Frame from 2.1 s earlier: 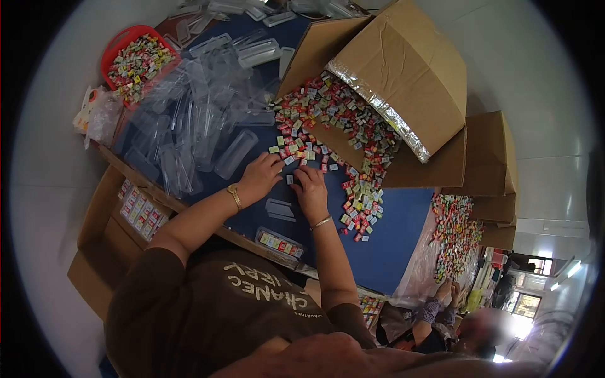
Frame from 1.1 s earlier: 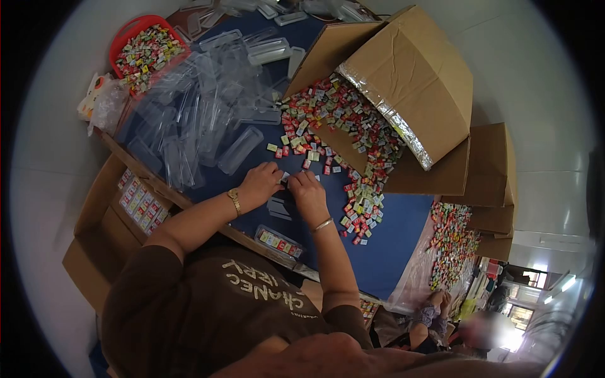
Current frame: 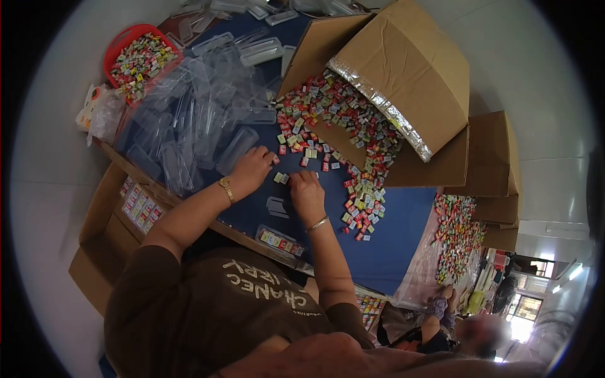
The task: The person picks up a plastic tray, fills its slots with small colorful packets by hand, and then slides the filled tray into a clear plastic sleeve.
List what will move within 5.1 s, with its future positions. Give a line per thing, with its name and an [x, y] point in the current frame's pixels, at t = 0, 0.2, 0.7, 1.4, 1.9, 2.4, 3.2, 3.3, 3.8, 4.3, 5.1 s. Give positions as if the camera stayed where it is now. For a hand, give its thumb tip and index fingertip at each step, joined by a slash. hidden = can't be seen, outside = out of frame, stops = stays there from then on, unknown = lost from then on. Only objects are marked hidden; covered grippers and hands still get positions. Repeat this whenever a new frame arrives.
clear plastic tray: [278, 207] [278, 207] [278, 207] [278, 207] [278, 207] [278, 207] [278, 207] [278, 207] [298, 209] [295, 208] [282, 243]
row of small colorful packets: [282, 178] [280, 177] [285, 180] [284, 180] [286, 181] [283, 179] [291, 204] [293, 211] [295, 207] [294, 207] [282, 244]
left hand: [268, 169]/[272, 159] [272, 179]/[272, 165] [274, 164]/[276, 156] [266, 183]/[276, 171] [260, 179]/[267, 170] [260, 181]/[270, 167] [277, 207]/[285, 197] [280, 217]/[287, 207] [277, 208]/[280, 202] [274, 212]/[285, 195] [261, 201]/[264, 184]
right hand: [294, 185]/[291, 176] [293, 187]/[294, 176] [295, 191]/[298, 180] [296, 183]/[300, 172] [298, 165]/[300, 157] [296, 186]/[299, 173] [302, 212]/[302, 199] [305, 220]/[305, 208] [313, 215]/[315, 214] [308, 218]/[312, 204] [315, 238]/[321, 232]

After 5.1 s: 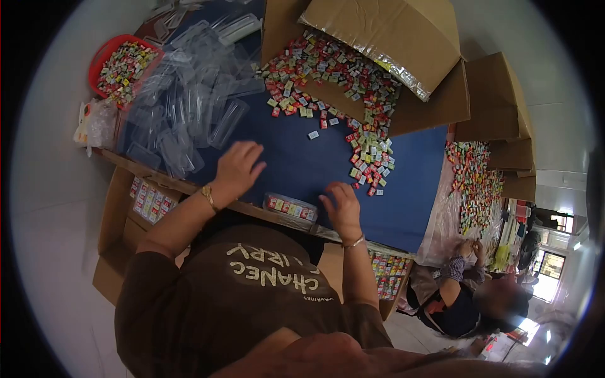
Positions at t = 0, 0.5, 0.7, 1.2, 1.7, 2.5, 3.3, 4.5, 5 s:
clear plastic tray: [229, 124] [234, 118] [226, 109] [272, 167] [274, 174] [284, 177] stops
row of small colorful packets: hidden hidden hidden hidden hidden hidden [298, 160] [297, 161] [284, 165]
left hand: [261, 168]/[261, 149] [231, 128]/[232, 120] [224, 119]/[226, 109] [276, 176]/[281, 165] [271, 184]/[276, 173] [291, 156]/[292, 147] [290, 167]/[295, 156] [264, 149]/[267, 140] [275, 171]/[279, 160]
right hand: [323, 197]/[328, 190] [299, 119]/[305, 101] [284, 120]/[284, 101] [310, 155]/[312, 141] [302, 160]/[306, 149] [311, 154]/[312, 145] [302, 162]/[309, 154] [317, 163]/[320, 155] [291, 172]/[288, 160]

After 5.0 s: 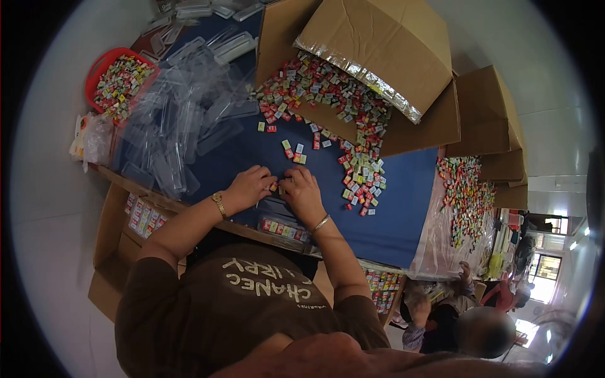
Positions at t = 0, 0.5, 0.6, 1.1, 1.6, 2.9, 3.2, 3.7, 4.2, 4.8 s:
clear plastic tray: [275, 206] [275, 206] [275, 206] [275, 206] [275, 206] [286, 212] [285, 232] stops
clear plastic tray: [220, 137] [220, 137] [220, 137] [220, 137] [220, 137] [220, 137] [220, 137] [220, 131] [279, 199] [279, 197]
row of small colorful packets: [278, 187] [290, 183] [291, 182] [293, 182] [289, 182] [285, 210] [285, 231] stops
left hand: [269, 193]/[273, 183] [274, 190]/[278, 178] [276, 189]/[280, 176] [282, 188]/[288, 176] [275, 186]/[281, 176] [266, 216]/[272, 202] [268, 238]/[276, 222] [217, 142]/[216, 132] [275, 202]/[279, 192] [291, 153]/[294, 132]
right hand: [285, 194]/[282, 183] [305, 193]/[306, 177] [303, 192]/[304, 176] [298, 190]/[299, 176] [299, 191]/[298, 178] [304, 225]/[306, 214] [302, 247]/[304, 237] [314, 208]/[319, 206] [309, 177]/[312, 170] [351, 165]/[369, 158]

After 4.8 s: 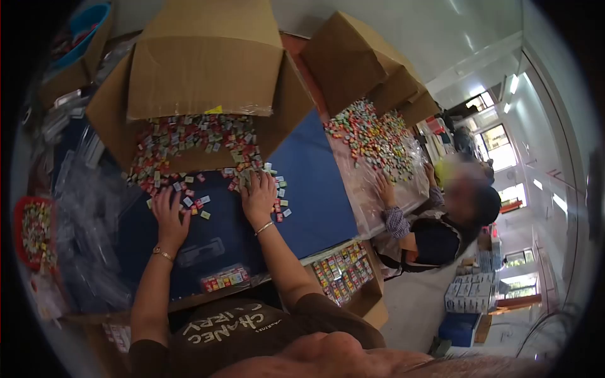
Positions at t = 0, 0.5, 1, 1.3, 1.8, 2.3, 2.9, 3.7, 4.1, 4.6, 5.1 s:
left hand: [187, 211]/[177, 191] [180, 207]/[173, 189] [190, 232]/[191, 219] [185, 227]/[182, 213] [193, 232]/[190, 221] [172, 224]/[172, 214] [187, 239]/[185, 226] [173, 240]/[170, 228] [184, 243]/[178, 226] [190, 239]/[186, 225] [182, 246]/[174, 228]
right hand: [242, 186]/[252, 170] [198, 201]/[191, 188] [212, 228]/[208, 217] [203, 224]/[199, 213] [213, 216]/[207, 208] [214, 223]/[209, 212] [195, 232]/[187, 219] [180, 234]/[176, 227] [208, 226]/[202, 213] [201, 232]/[195, 222] [213, 228]/[208, 214]

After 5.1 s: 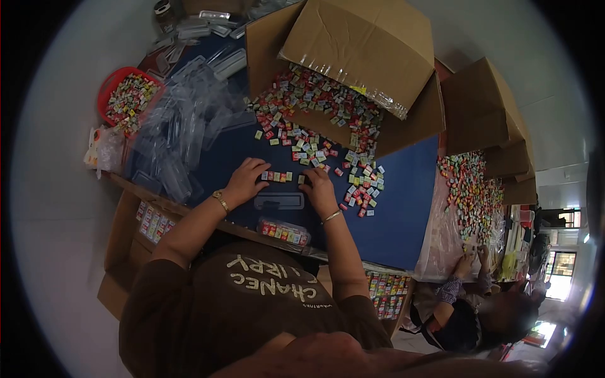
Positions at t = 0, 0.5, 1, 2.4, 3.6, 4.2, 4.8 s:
clear plastic tray: [279, 200] [279, 200] [279, 200] [279, 200] [279, 202] [271, 200] [285, 233]
row of small colorful packets: [277, 177] [277, 177] [280, 176] [286, 177] [279, 202] [271, 200] [285, 233]
left hand: [265, 184]/[268, 165] [268, 185]/[272, 169] [269, 184]/[274, 170] [276, 185]/[279, 166] [268, 206]/[271, 200] [257, 210]/[264, 191] [264, 241]/[276, 223]
right hand: [301, 187]/[304, 172] [311, 175]/[315, 164] [294, 185]/[296, 172] [303, 186]/[302, 172] [291, 205]/[292, 202] [290, 208]/[288, 194] [300, 249]/[300, 235]

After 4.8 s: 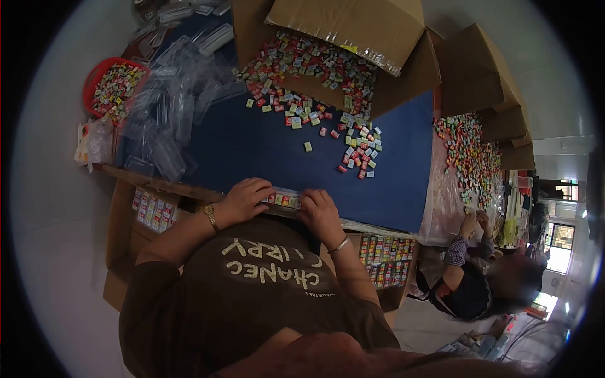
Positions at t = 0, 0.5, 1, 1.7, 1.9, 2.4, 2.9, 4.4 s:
clear plastic tray: hidden hidden hidden [203, 89] [201, 91] [239, 119] [238, 114] [278, 165]
left hand: [264, 210]/[274, 190] [268, 208]/[276, 185] [260, 192]/[261, 171] [208, 108]/[204, 96] [205, 108]/[202, 96] [247, 140]/[246, 124] [247, 138]/[246, 125] [275, 147]/[275, 137]
right hand: [301, 214]/[301, 199] [293, 212]/[294, 192] [309, 203]/[317, 187] [327, 193]/[327, 192] [329, 190]/[329, 188] [339, 44]/[347, 38] [297, 69]/[300, 56] [286, 149]/[293, 140]

